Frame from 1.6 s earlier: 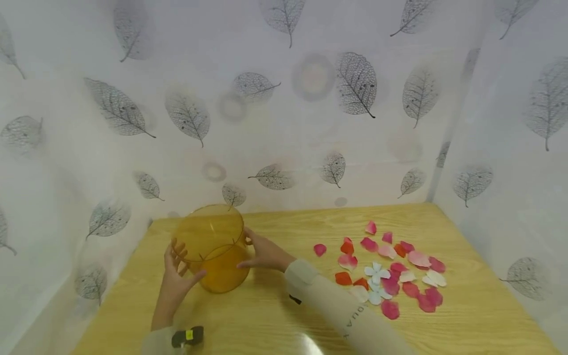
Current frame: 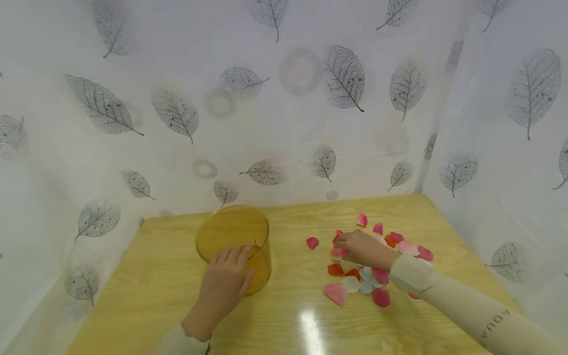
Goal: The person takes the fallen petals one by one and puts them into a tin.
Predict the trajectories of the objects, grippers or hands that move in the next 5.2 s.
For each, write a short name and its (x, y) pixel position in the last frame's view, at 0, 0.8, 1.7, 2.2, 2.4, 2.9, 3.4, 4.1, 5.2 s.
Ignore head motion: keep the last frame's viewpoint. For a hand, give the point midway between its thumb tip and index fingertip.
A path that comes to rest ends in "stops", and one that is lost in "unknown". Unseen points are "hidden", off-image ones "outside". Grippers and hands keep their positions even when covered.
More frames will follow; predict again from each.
white four-lobed flower petal: (366, 272) (365, 261) (366, 260) (326, 213) (285, 207) (251, 246) (251, 259) stops
red petal: (335, 269) (335, 269) (335, 269) (335, 269) (335, 269) (335, 269) (335, 269) (335, 269) (324, 251)
right hand: (338, 255) (366, 261) (369, 257) (333, 215) (295, 208) (249, 235) (278, 224) (326, 254) (323, 256)

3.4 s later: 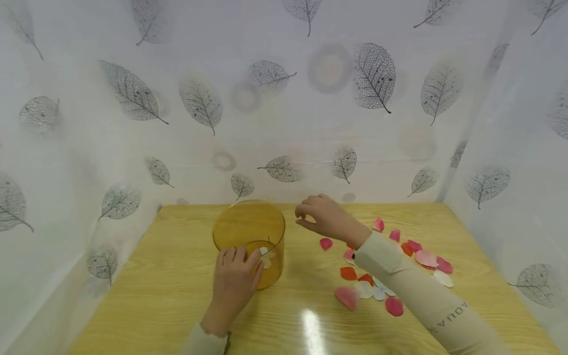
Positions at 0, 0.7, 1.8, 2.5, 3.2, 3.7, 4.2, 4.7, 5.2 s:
red petal: (348, 273) (348, 273) (340, 253) (267, 218) (271, 272) stops
large pink petal: (347, 297) (347, 297) (347, 297) (347, 297) (347, 297) (347, 297) (345, 293) (343, 287) (341, 281)
right hand: (297, 222) (343, 257) (339, 258) (266, 224) (314, 239) (346, 291) (343, 293) (342, 286) (340, 282)

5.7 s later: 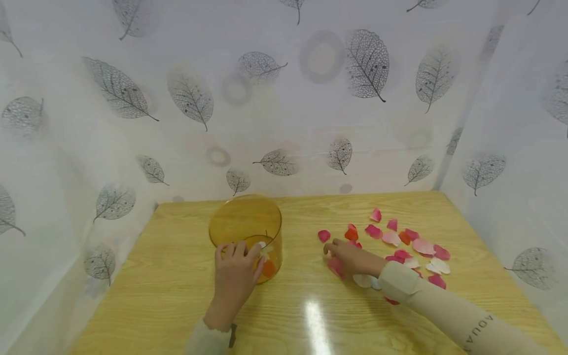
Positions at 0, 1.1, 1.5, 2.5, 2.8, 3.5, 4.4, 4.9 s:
large pink petal: (335, 264) (252, 215) hidden hidden hidden hidden hidden hidden
pink petal with pale edges: (357, 245) (357, 245) (357, 245) (357, 245) (352, 247) (350, 245) (350, 240) (290, 193)
right hand: (333, 265) (251, 217) (238, 232) (351, 241) (347, 248) (350, 250) (349, 243) (286, 199)

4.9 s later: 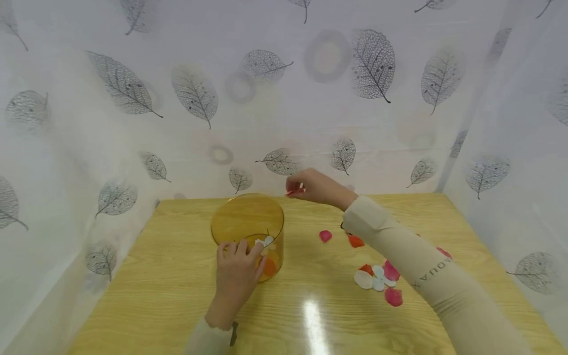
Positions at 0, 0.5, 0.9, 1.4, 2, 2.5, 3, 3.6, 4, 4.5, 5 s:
pink petal with pale edges: (294, 192) (271, 252) stops
red petal: (356, 241) (356, 241) (356, 241) (356, 241) (354, 239) (354, 237) (359, 237) (305, 194) (251, 211) (249, 236) (249, 236)
right hand: (289, 199) (270, 228) (286, 213) (347, 232) (351, 242) (354, 242) (358, 244) (304, 202) (250, 218) (278, 204) (320, 226)

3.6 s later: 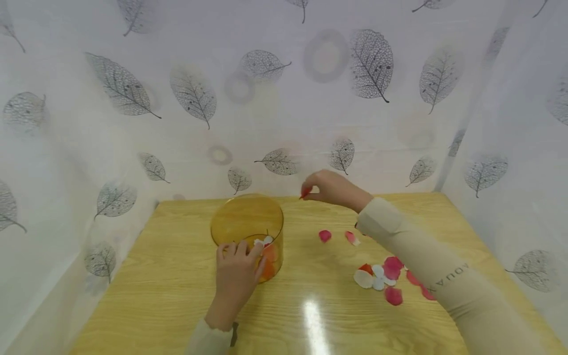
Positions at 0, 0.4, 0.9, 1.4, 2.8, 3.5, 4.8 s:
red petal: (304, 194) (250, 211) (248, 237) stops
small magenta petal: (325, 236) (325, 236) (325, 236) (325, 236) (295, 196) hidden (269, 246)
right hand: (303, 202) (250, 218) (277, 204) (320, 226) (295, 199) (269, 218) (361, 276)

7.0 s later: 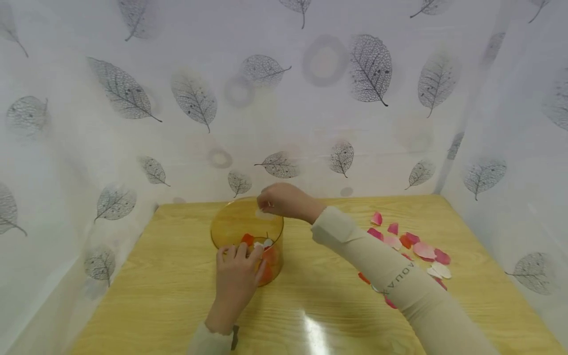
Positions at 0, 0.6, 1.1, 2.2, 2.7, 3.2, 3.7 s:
right hand: (263, 212) (245, 223) (264, 216) (354, 238) (350, 240) stops

